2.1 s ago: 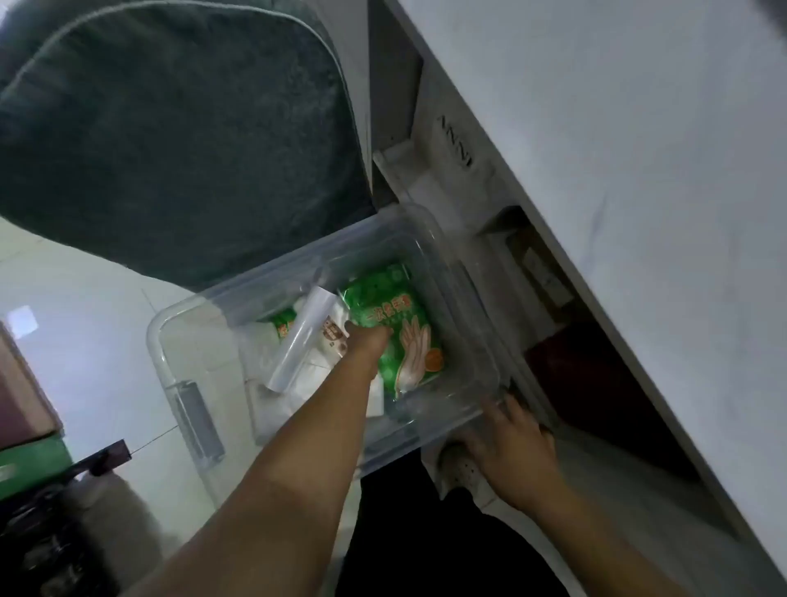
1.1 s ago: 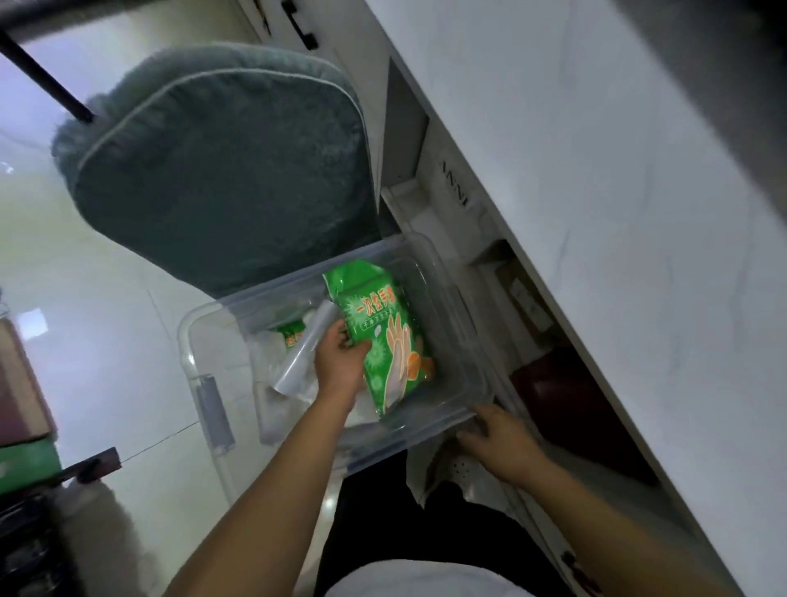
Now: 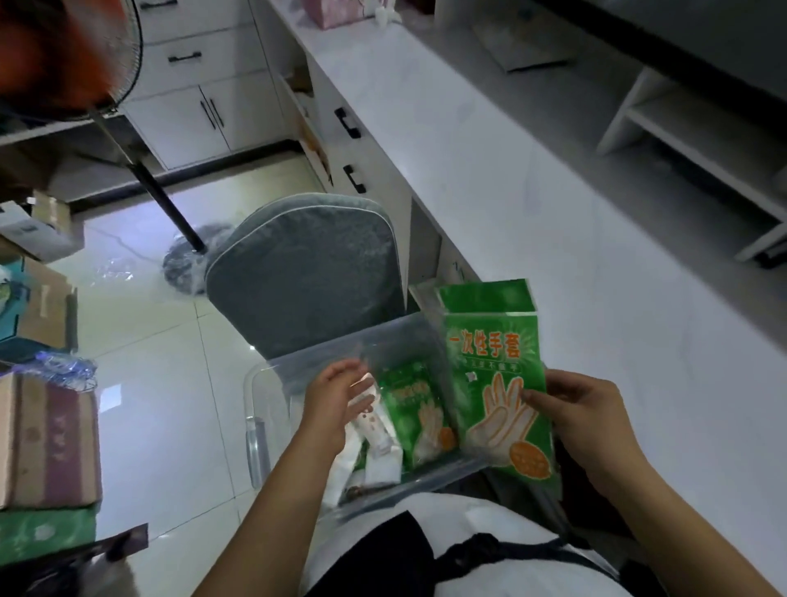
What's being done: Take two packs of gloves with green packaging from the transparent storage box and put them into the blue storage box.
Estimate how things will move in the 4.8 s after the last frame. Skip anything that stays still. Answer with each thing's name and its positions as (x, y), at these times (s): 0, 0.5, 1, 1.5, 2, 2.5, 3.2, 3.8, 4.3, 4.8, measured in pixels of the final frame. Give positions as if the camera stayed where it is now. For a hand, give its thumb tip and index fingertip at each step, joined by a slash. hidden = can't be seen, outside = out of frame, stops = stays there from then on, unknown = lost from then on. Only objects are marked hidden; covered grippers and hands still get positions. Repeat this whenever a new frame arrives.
green glove pack: (497, 379) (516, 457) (507, 508) (519, 514) (527, 461) (643, 426) outside (777, 494) hidden hidden
green glove pack: (416, 412) (416, 412) (416, 412) (419, 408) (403, 388) (427, 347) (717, 494) (718, 477) (710, 488) (766, 509)
left hand: (364, 374)/(363, 366) (415, 416)/(411, 414) (419, 397)/(411, 409) (412, 395)/(409, 397) (403, 401)/(401, 387) (415, 343)/(418, 325) (741, 468)/(741, 431) (711, 447)/(725, 417) (708, 451)/(720, 422) (775, 459)/outside
right hand: (523, 397)/(520, 383) (524, 472)/(520, 458) (511, 549)/(513, 502) (527, 553)/(525, 521) (538, 481)/(537, 457) (675, 445)/(672, 431) outside outside (785, 529)/outside outside

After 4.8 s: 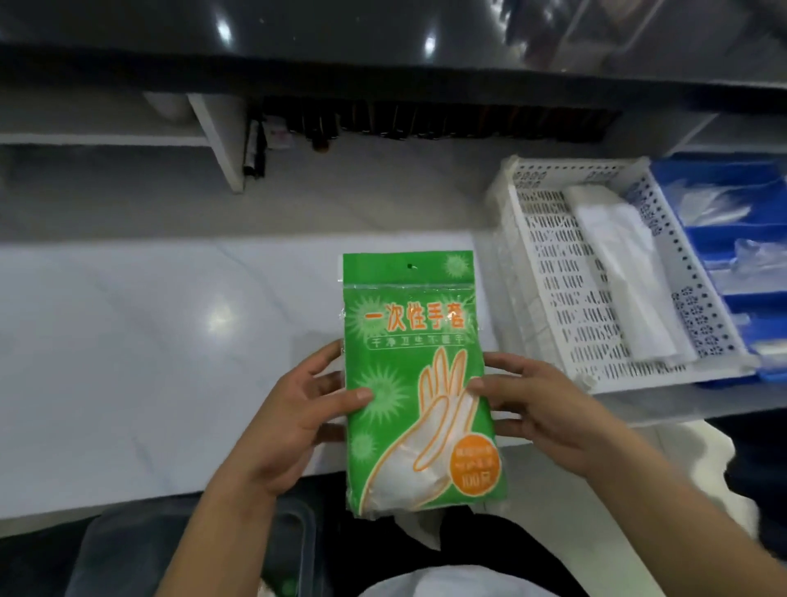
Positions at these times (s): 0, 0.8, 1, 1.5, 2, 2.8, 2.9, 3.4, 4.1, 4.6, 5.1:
green glove pack: hidden hidden hidden hidden hidden (748, 200) (751, 202) (755, 201) (752, 144) (743, 140) (750, 139)
green glove pack: (418, 384) outside outside outside outside (748, 185) (749, 191) (759, 196) (747, 183) (739, 184) (747, 183)
left hand: (376, 401)/(366, 340) outside outside outside (712, 245)/(706, 205) (713, 270)/(702, 229) (735, 252)/(713, 204) (726, 196)/(720, 190) (707, 163)/(703, 137) (727, 213)/(731, 171) outside/(754, 164)
right hand: (465, 395)/(455, 367) outside outside outside outside (772, 197)/(744, 195) (769, 208)/(746, 197) outside/(780, 194) outside (770, 200)/(759, 166) outside

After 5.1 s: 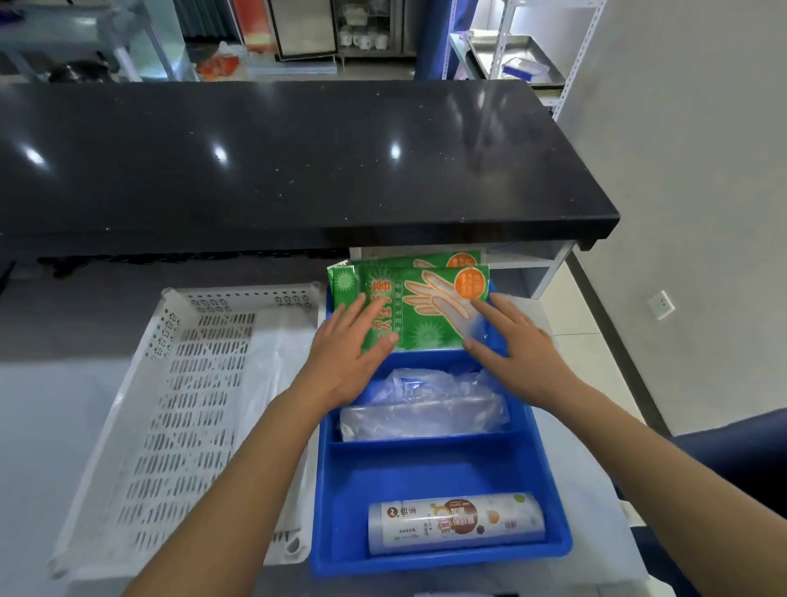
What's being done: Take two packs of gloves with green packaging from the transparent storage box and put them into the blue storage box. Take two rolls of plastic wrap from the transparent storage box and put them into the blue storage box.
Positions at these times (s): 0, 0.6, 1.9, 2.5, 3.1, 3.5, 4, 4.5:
left hand: (393, 333)/(382, 295) outside/(394, 506) outside outside outside outside outside outside
right hand: (466, 340)/(475, 296) (468, 551)/(466, 476) outside outside outside outside outside outside

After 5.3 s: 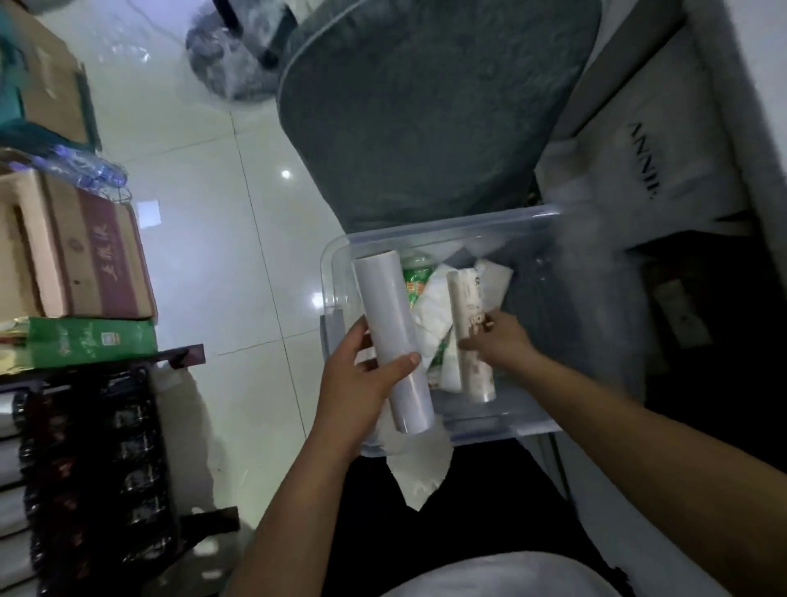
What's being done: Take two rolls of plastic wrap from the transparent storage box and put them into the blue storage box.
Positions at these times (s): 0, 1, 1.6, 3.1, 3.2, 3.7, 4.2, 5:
plain plastic wrap roll: (395, 342) outside outside outside outside outside outside hidden
plastic wrap roll with printed label: (471, 335) outside outside outside outside outside outside outside
left hand: (417, 360)/(386, 313) outside unknown
right hand: (457, 346)/(472, 332) outside outside outside outside outside outside outside

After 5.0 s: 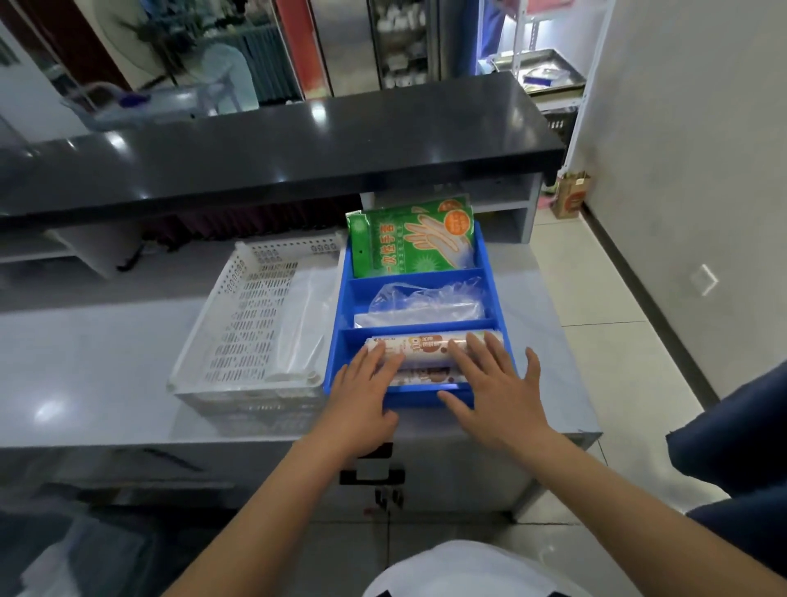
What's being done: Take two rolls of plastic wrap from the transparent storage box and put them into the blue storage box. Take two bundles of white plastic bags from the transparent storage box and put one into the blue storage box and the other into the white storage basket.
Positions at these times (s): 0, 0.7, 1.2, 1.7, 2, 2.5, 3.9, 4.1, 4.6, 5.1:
left hand: (392, 409)/(396, 345) outside outside outside outside outside outside outside outside outside
right hand: (441, 388)/(452, 341) outside outside outside outside outside outside outside outside outside

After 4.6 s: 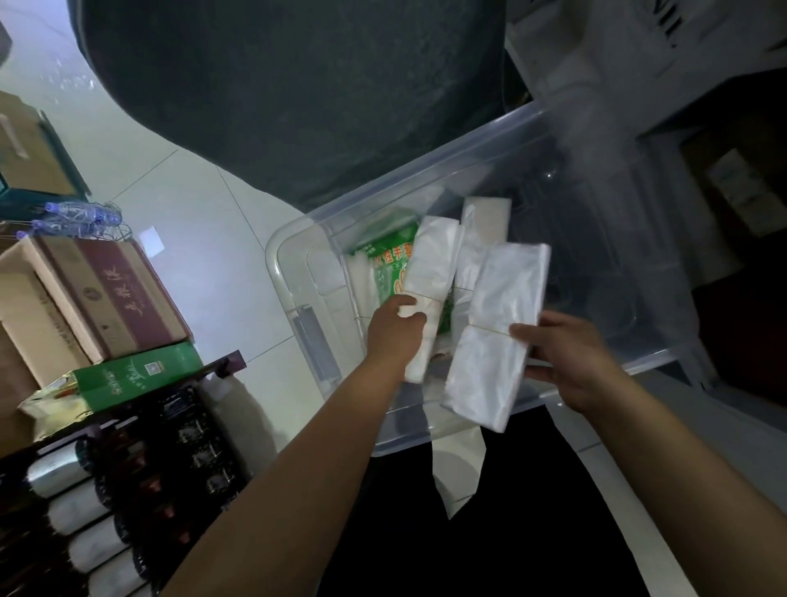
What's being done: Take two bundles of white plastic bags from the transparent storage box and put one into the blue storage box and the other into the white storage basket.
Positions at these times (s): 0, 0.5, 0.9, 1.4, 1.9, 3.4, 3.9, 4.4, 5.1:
bundle of white plastic bags: (497, 335) (528, 339) (545, 342) (600, 332) (760, 524) outside hidden hidden outside
bundle of white plastic bags: (363, 286) (363, 286) (377, 280) (441, 308) (555, 464) hidden hidden hidden hidden
left hand: (423, 315)/(420, 300) (398, 309)/(378, 289) (378, 300)/(372, 292) (422, 319)/(418, 282) (528, 449)/(525, 376) unknown
right hand: (506, 329)/(503, 318) (544, 331)/(543, 316) (564, 334)/(566, 322) (647, 337)/(650, 334) outside unknown

